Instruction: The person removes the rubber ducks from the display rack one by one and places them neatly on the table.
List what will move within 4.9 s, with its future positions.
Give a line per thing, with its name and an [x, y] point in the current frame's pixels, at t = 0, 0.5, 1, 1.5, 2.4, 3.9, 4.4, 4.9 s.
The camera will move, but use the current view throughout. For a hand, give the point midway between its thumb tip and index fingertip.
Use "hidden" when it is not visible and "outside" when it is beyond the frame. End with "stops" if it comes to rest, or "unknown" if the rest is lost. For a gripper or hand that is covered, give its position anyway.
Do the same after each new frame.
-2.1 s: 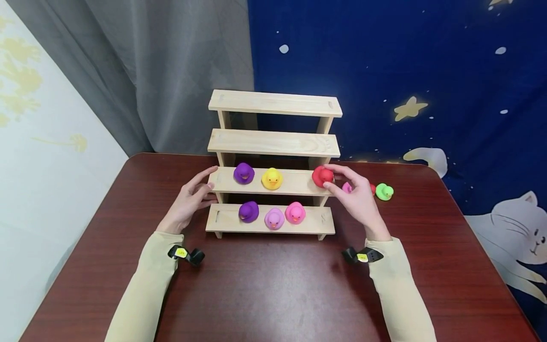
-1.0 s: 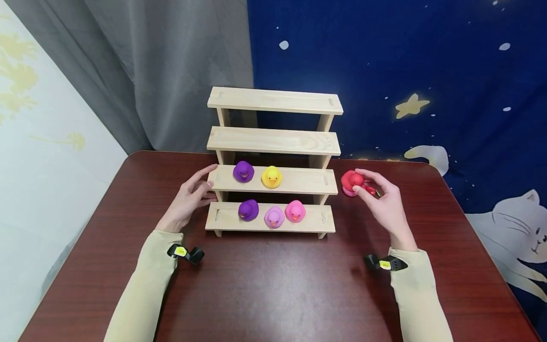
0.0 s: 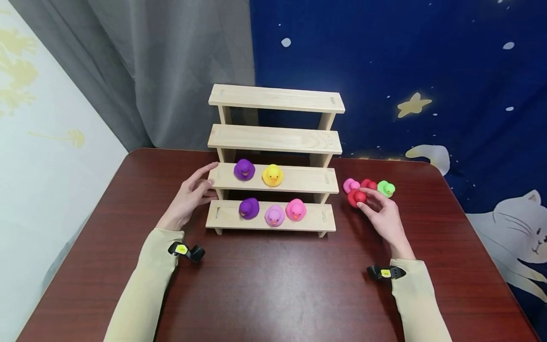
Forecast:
yellow rubber duck: [273, 175] [273, 175] [273, 175] [273, 175] [273, 175] [272, 176] [279, 176] [287, 177]
right hand: [356, 197] [355, 202] [355, 203] [356, 202] [325, 180] [268, 174] [276, 175] [284, 176]

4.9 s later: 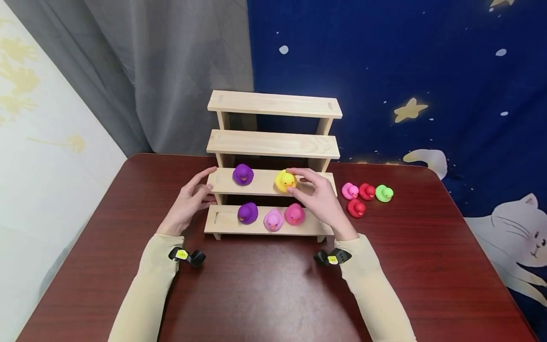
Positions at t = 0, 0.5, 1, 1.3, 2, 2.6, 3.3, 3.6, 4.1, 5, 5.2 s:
yellow rubber duck: [285, 181] [296, 181] [305, 182] [313, 183] [335, 185] [359, 189] [370, 194] [375, 196] [377, 205] [376, 211] [375, 209]
right hand: [283, 181] [293, 180] [305, 181] [313, 183] [336, 185] [360, 189] [371, 194] [377, 196] [377, 205] [376, 210] [375, 209]

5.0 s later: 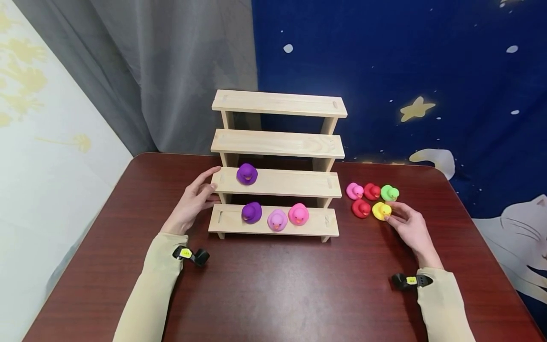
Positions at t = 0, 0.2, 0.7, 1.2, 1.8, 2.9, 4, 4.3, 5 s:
right hand: [382, 210] [380, 209] [379, 209] [381, 206] [375, 199] [339, 184] [309, 181] [300, 183] [278, 176]

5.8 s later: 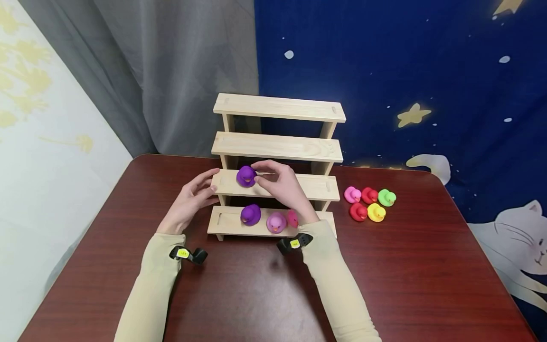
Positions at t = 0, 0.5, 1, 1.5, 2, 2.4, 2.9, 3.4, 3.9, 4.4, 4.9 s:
purple rubber duck: [246, 177] [246, 177] [249, 179] [261, 182] [278, 184] [299, 186] [321, 184] [342, 187] [361, 192] [380, 199] [395, 205]
right hand: [248, 173] [239, 175] [243, 177] [255, 179] [275, 182] [296, 185] [319, 182] [339, 186] [360, 191] [380, 198] [396, 204]

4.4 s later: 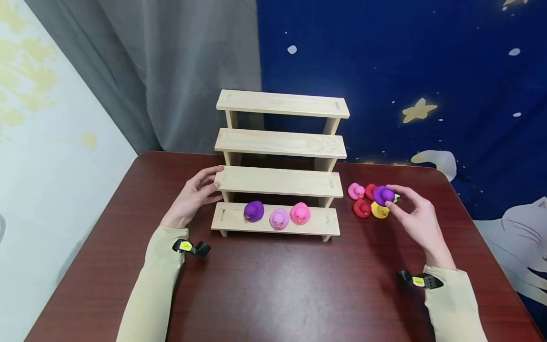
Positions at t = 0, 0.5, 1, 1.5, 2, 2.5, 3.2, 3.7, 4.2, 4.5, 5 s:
purple rubber duck: [384, 196] [399, 201] [404, 212] [402, 213] stops
left hand: [217, 176] [216, 175] [214, 175] [216, 176] [216, 175] [208, 178] [207, 195] [211, 215] [217, 217] stops
right hand: [383, 195] [400, 201] [404, 211] [402, 211] [399, 209] [398, 203] [370, 206] [347, 212] [319, 218] [306, 217] [294, 216]

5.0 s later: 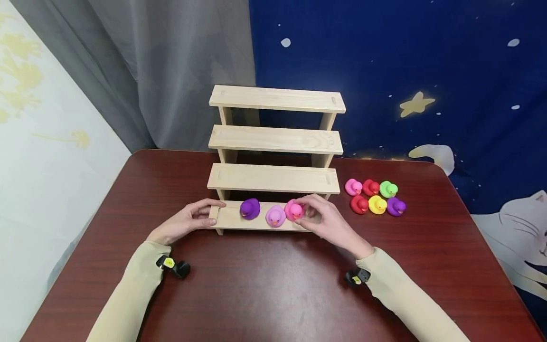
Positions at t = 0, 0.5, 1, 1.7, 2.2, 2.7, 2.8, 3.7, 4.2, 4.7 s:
bright pink rubber duck: [294, 211] [294, 212] [301, 215] [322, 216] [339, 215] [355, 216] [357, 217] [364, 225] stops
right hand: [291, 214] [292, 215] [301, 217] [321, 218] [338, 219] [356, 220] [358, 221] [364, 227] [367, 225] [359, 217]

